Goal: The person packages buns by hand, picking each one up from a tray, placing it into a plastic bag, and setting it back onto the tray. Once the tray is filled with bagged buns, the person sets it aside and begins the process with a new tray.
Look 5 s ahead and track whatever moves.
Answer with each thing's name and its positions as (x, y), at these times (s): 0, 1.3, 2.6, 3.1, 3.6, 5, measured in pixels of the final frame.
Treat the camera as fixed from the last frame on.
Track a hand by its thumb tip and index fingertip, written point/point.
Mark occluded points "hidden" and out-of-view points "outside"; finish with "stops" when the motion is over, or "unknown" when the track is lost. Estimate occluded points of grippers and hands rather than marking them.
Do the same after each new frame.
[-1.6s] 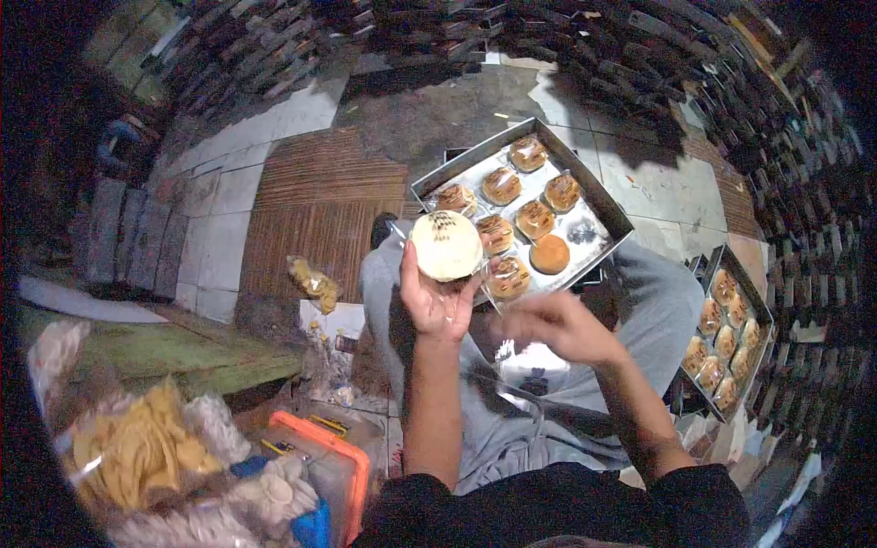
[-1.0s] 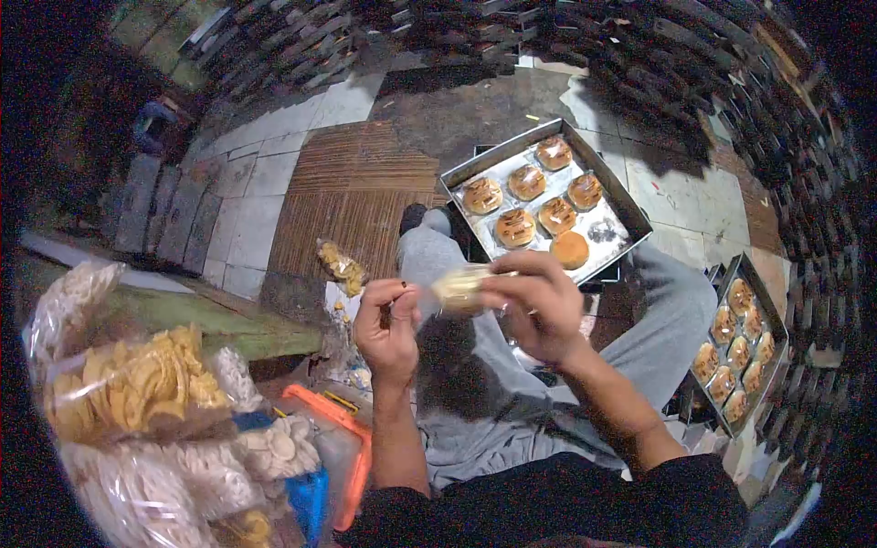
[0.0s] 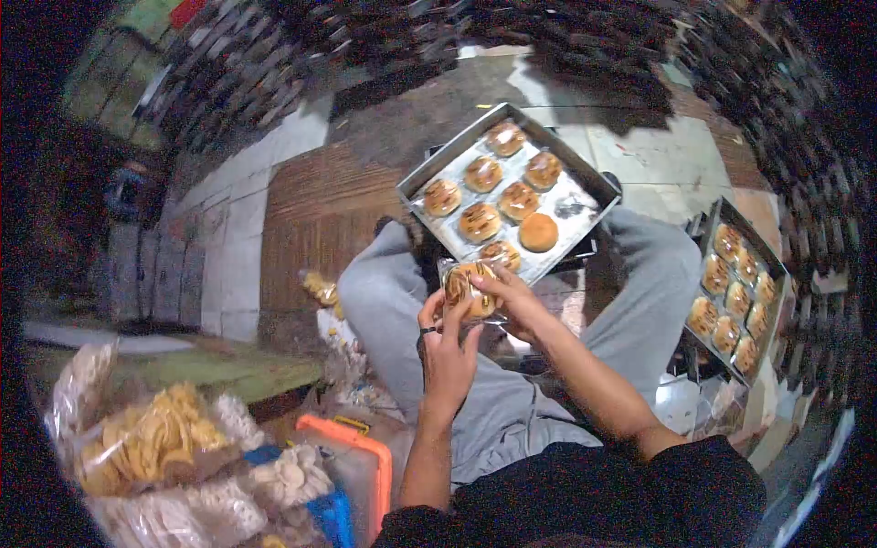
bun in clear wrapper: (470, 289) (574, 200) stops
round golden bun: (537, 232) (537, 232) (507, 296) (443, 233) (418, 273) (462, 313)
clear printed plastic bag: hidden (532, 286) (430, 249) (443, 232) (417, 274) (462, 313)
left hand: (476, 329)/(466, 300) (529, 301)/(538, 281) (396, 244)/(420, 228) (406, 243)/(446, 220) (384, 289)/(423, 260) (435, 351)/(438, 320)
right hand: (491, 260)/(471, 269) (546, 341)/(535, 294) (521, 302)/(512, 269) (461, 297)/(449, 261) (464, 309)/(457, 291) (479, 265)/(460, 260)

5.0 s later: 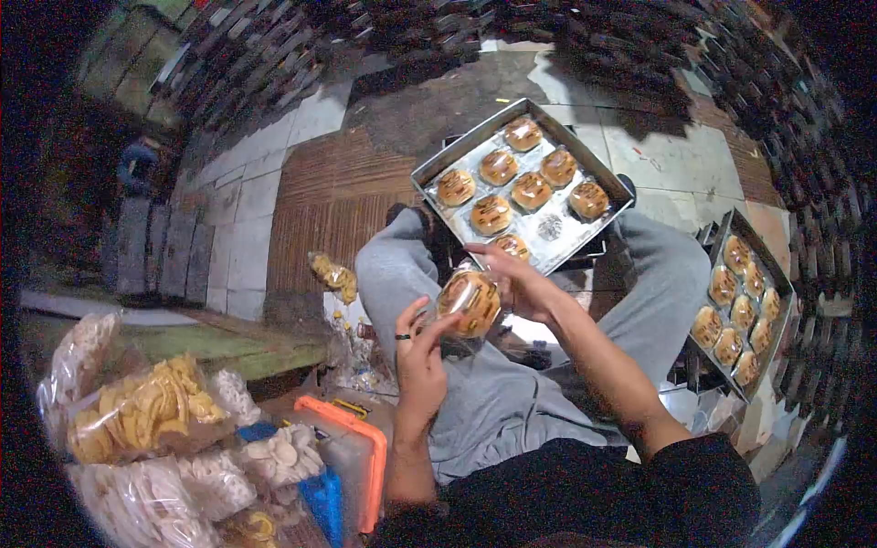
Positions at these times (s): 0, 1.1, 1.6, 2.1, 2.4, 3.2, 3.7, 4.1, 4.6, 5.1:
metal baking tray: (522, 189) (591, 137) (773, 309) (762, 308) (754, 309) stops
bun in clear wrapper: (588, 200) (672, 155) (808, 346) (788, 343) stops
round golden bun: (469, 303) (644, 183) (779, 363) (766, 354) (758, 354) stops
round golden bun: hidden (481, 237) (481, 237) (481, 237) (481, 237) (481, 237) (481, 237) (481, 237) (480, 239) (461, 246)
clear printed plastic bag: (469, 303) (644, 183) (779, 363) (766, 354) (758, 354) stops
clear printed plastic bag: hidden hidden hidden hidden hidden (532, 302) (519, 258) (377, 249) (400, 222) (442, 217)
left hand: (439, 338)/(444, 307) (368, 313)/(363, 300) (536, 339)/(535, 333) (536, 336)/(533, 331) (529, 343)/(530, 337) (521, 312)/(522, 306) (492, 285)/(511, 249) (339, 219)/(349, 213) (354, 204)/(366, 181) (399, 199)/(428, 185)
right hand: (489, 256)/(469, 250) (627, 266)/(622, 264) (733, 417)/(737, 418) (737, 401)/(729, 404) (686, 422)/(680, 424) (557, 315)/(552, 293) (496, 307)/(498, 251) (448, 275)/(430, 250) (461, 248)/(478, 230) (484, 286)/(467, 243)

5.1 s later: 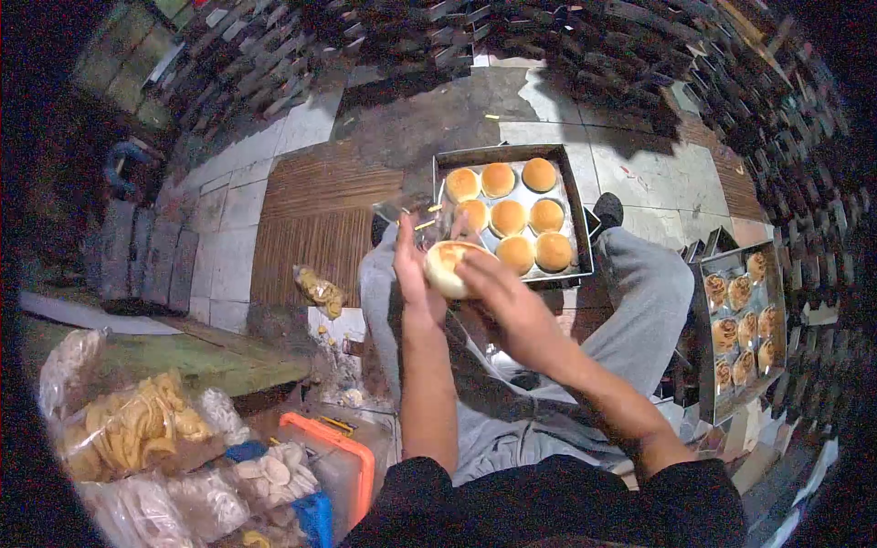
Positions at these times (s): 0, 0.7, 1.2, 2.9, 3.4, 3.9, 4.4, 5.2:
round golden bun: (454, 269) (457, 249) (426, 311) (467, 254) stops
round golden bun: (539, 174) (539, 174) (539, 174) (539, 174) (539, 174) (539, 174) (539, 174) (477, 252)
clear printed plastic bag: (432, 236) (460, 252) (428, 309) (467, 254) stops
clear printed plastic bag: hidden hidden hidden hidden (494, 315) (531, 263) (383, 214) (409, 232)
left hand: (394, 220)/(422, 206) (422, 243)/(442, 231) (400, 337)/(397, 337) (380, 429)/(367, 413) (488, 323)/(485, 304) (534, 331)/(544, 290) (370, 223)/(377, 217) (384, 227)/(399, 218)
right hand: (479, 311)/(464, 269) (457, 324)/(461, 322) (447, 301)/(444, 295) (503, 290)/(513, 292) (537, 350)/(526, 337) (512, 338)/(509, 278) (510, 192)/(519, 172) (499, 262)/(478, 238)

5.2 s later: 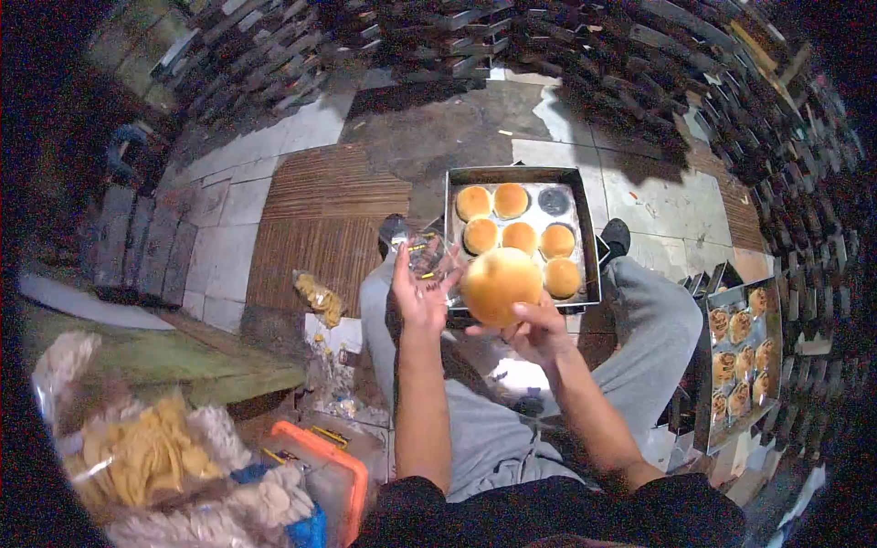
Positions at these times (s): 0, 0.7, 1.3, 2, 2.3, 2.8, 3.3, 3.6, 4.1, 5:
round golden bun: (502, 286) (466, 248) (411, 286) (430, 326) (443, 329) (441, 340) (549, 215) (552, 205) stops
clear printed plastic bag: (429, 258) (464, 249) (409, 281) (431, 325) (444, 332) (441, 340) (549, 215) (552, 205) stops
clear printed plastic bag: hidden hidden hidden hidden hidden hidden hidden (516, 371) (533, 379) (389, 247)
left hand: (400, 248)/(416, 239) (434, 256)/(464, 237) (373, 300)/(409, 266) (385, 330)/(379, 324) (401, 287)/(387, 295) (416, 368)/(408, 351) (504, 389)/(507, 377) (515, 395)/(514, 381) (534, 399)/(532, 375) (365, 241)/(375, 235)
right hand: (523, 298)/(500, 269) (466, 302)/(467, 296) (495, 397)/(482, 384) (466, 302)/(469, 291) (451, 268)/(455, 270) (477, 314)/(452, 325) (580, 223)/(576, 230) (526, 395)/(526, 386) (553, 390)/(551, 378) (489, 221)/(503, 208)

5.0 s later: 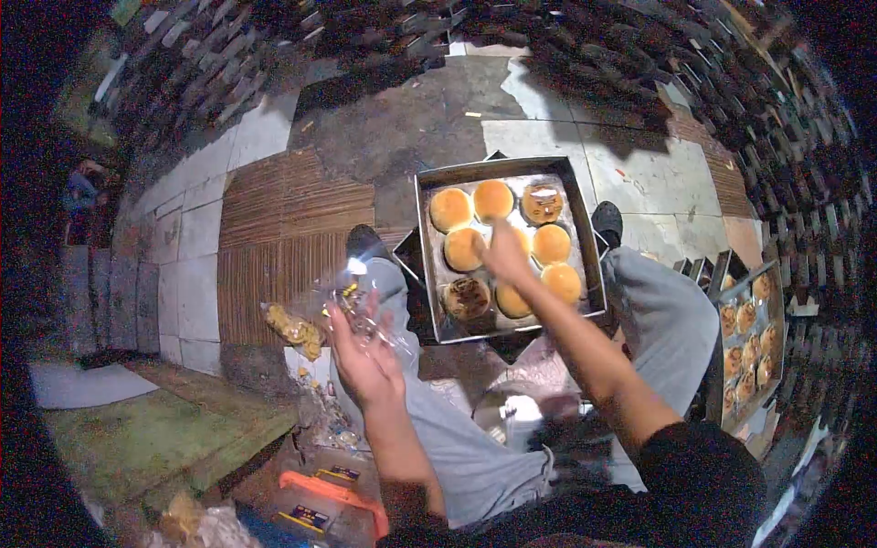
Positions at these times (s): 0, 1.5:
round golden bun: (493, 200) (470, 294)
clear printed plastic bag: (362, 310) (462, 324)
left hand: (331, 312)/(342, 292) (445, 334)/(463, 307)
right hand: (475, 237)/(489, 218) (481, 385)/(466, 355)

